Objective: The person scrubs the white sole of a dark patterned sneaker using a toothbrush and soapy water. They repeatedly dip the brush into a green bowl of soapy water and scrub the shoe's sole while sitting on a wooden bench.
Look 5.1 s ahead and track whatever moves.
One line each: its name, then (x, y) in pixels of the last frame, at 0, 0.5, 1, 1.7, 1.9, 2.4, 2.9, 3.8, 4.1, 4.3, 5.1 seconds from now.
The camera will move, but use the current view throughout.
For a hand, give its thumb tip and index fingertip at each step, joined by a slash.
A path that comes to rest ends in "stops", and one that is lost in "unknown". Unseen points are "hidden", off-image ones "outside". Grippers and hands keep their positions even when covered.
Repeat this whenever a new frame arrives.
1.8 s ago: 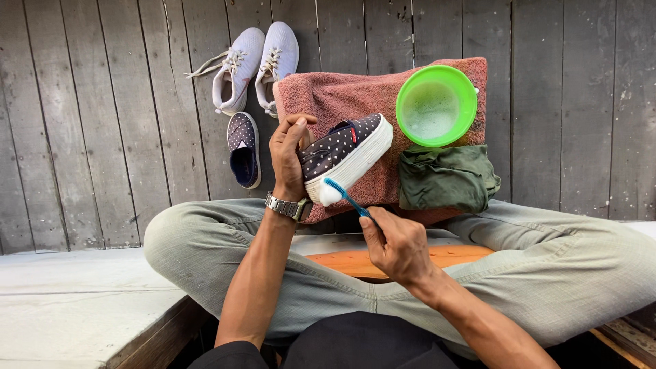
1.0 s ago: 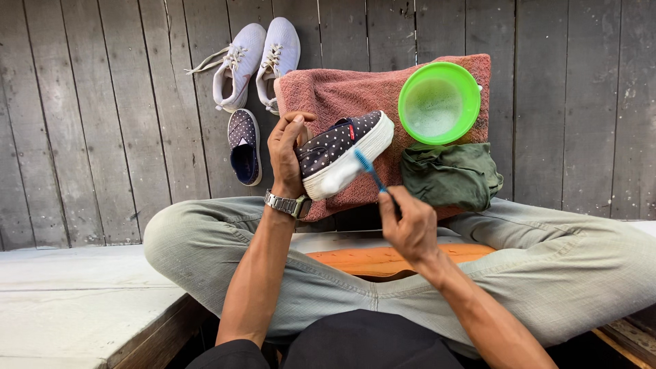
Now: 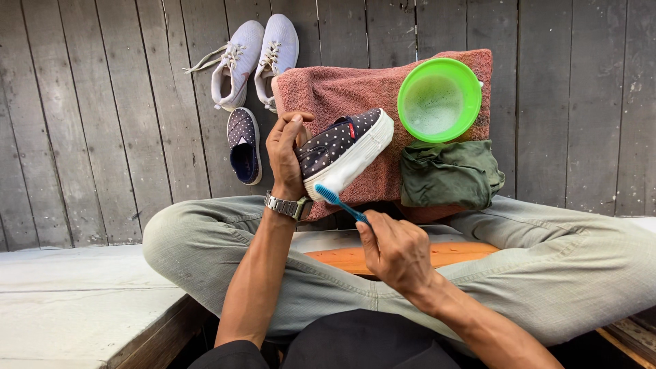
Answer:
dark polka-dot sneaker: (344, 153) (343, 153) (341, 153) (342, 153) (340, 152) (340, 151) (339, 151) (336, 149) (336, 148) stops
blue toothbrush: (346, 208) (369, 184) (363, 185) (372, 177) (380, 168) (381, 162) (388, 156) (384, 162) (373, 172) (391, 153) (402, 144)
left hand: (299, 118)/(310, 116) (298, 119)/(308, 118) (296, 118)/(307, 116) (295, 116)/(307, 115) (294, 116)/(305, 114) (293, 115)/(305, 114) (291, 114)/(303, 114) (289, 110)/(300, 109) (289, 110)/(301, 108) (289, 109)/(300, 108) (281, 108)/(294, 107)
right hand: (360, 225)/(363, 217) (380, 204)/(380, 202) (374, 202)/(375, 203) (379, 194)/(379, 197) (385, 187)/(384, 189) (388, 182)/(387, 186) (395, 174)/(395, 179) (390, 178)/(388, 183) (380, 187)/(381, 189) (398, 172)/(397, 179) (408, 163)/(402, 172)

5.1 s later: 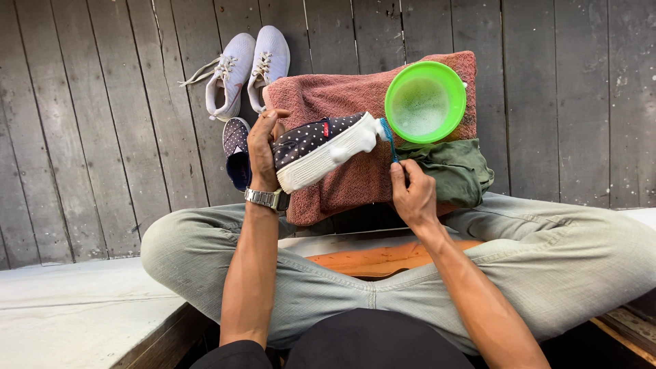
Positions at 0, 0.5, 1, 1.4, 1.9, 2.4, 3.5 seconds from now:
blue toothbrush: (392, 146) (374, 161) (382, 151) stops
right hand: (398, 164)/(393, 173) (374, 183)/(367, 194) (385, 172)/(380, 181) (390, 163)/(387, 170) (386, 166)/(386, 171) (392, 159)/(390, 166) (390, 163)/(387, 173)

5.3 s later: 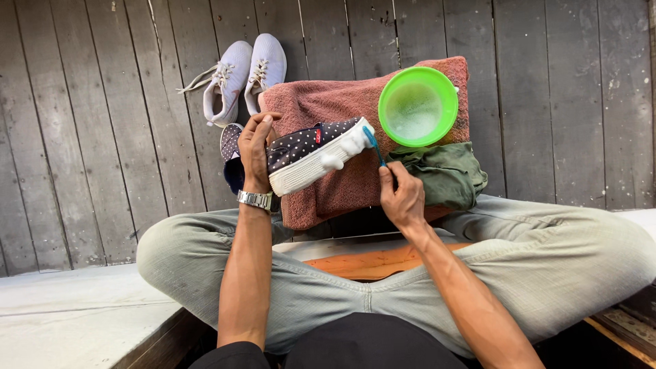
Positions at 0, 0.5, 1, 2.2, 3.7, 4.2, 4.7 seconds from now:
blue toothbrush: (378, 153) (370, 159) (382, 148) (372, 154) (368, 162) (363, 165) (368, 161)
right hand: (384, 167)/(382, 175) (380, 169)/(378, 178) (387, 163)/(384, 172) (379, 165)/(376, 175) (377, 174)/(376, 182) (370, 177)/(371, 183) (375, 174)/(376, 179)

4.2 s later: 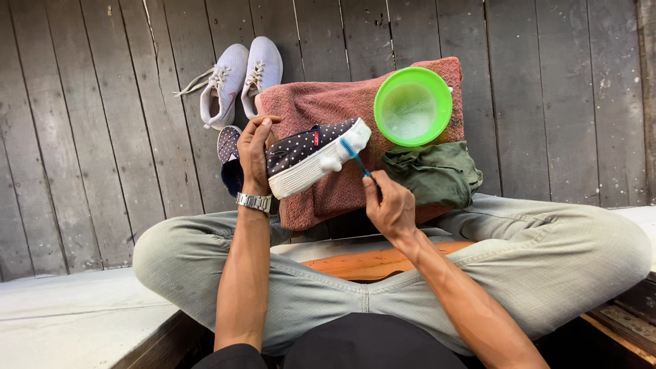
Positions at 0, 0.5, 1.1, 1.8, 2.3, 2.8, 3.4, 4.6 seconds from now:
dark polka-dot sneaker: (316, 156) (318, 156) (317, 155) (320, 156) (321, 156) (324, 157) (324, 157) (329, 159)
blue toothbrush: (361, 165) (367, 161) (365, 161) (356, 177) (363, 165) (360, 171) (363, 167) (352, 187)
left hand: (267, 120)/(276, 117) (268, 119)/(276, 116) (268, 118)/(276, 115) (269, 120)/(277, 116) (272, 122)/(281, 120) (274, 124)/(282, 121) (272, 124)/(281, 123) (281, 130)/(290, 126)
right hand: (368, 177)/(370, 182) (373, 174)/(375, 179) (374, 172)/(374, 179) (363, 187)/(366, 193) (369, 180)/(369, 186) (366, 187)/(368, 191) (370, 183)/(370, 189) (358, 201)/(358, 203)

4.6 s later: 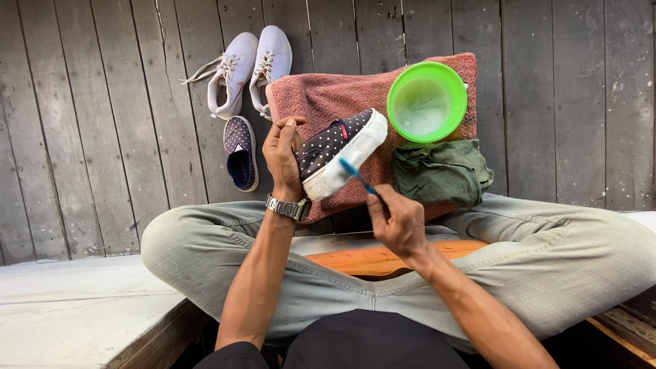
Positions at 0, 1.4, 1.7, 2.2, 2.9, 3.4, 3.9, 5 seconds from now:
dark polka-dot sneaker: (340, 154) (346, 155) (351, 155) (354, 153) (353, 154) (356, 154) (357, 153) (352, 153)
blue toothbrush: (363, 182) (363, 197) (364, 202) (378, 187) (362, 199) (371, 187) (373, 187) (371, 197)
left hand: (292, 122)/(302, 119) (304, 123)/(314, 118) (309, 120)/(319, 116) (312, 118)/(322, 115) (309, 120)/(319, 117) (316, 120)/(326, 117) (317, 120)/(327, 118) (308, 120)/(318, 116)
right hand: (368, 197)/(368, 198) (379, 210)/(382, 213) (380, 216)/(383, 218) (387, 208)/(389, 210) (378, 211)/(381, 211) (394, 185)/(396, 178) (393, 188)/(395, 176) (381, 215)/(381, 217)

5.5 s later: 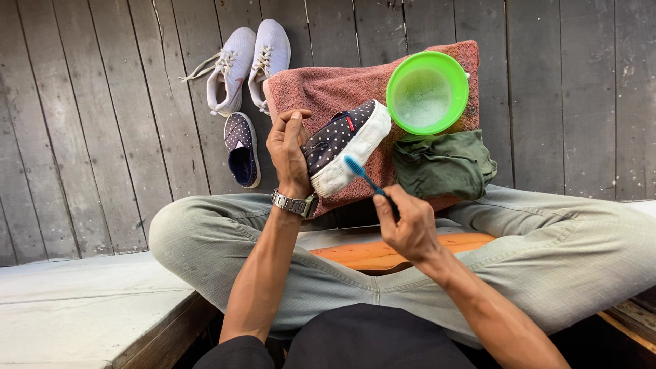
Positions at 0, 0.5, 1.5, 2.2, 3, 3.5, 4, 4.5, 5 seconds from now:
blue toothbrush: (369, 180) (367, 180) (386, 161) (381, 164) (372, 167) (390, 149) (375, 165) (386, 151) (379, 156)
right hand: (379, 198)/(378, 203) (379, 196)/(376, 204) (389, 183)/(386, 189) (390, 178)/(387, 186) (382, 182)/(380, 189) (395, 169)/(391, 178) (387, 174)/(384, 182) (391, 169)/(388, 176) (388, 170)/(386, 176)

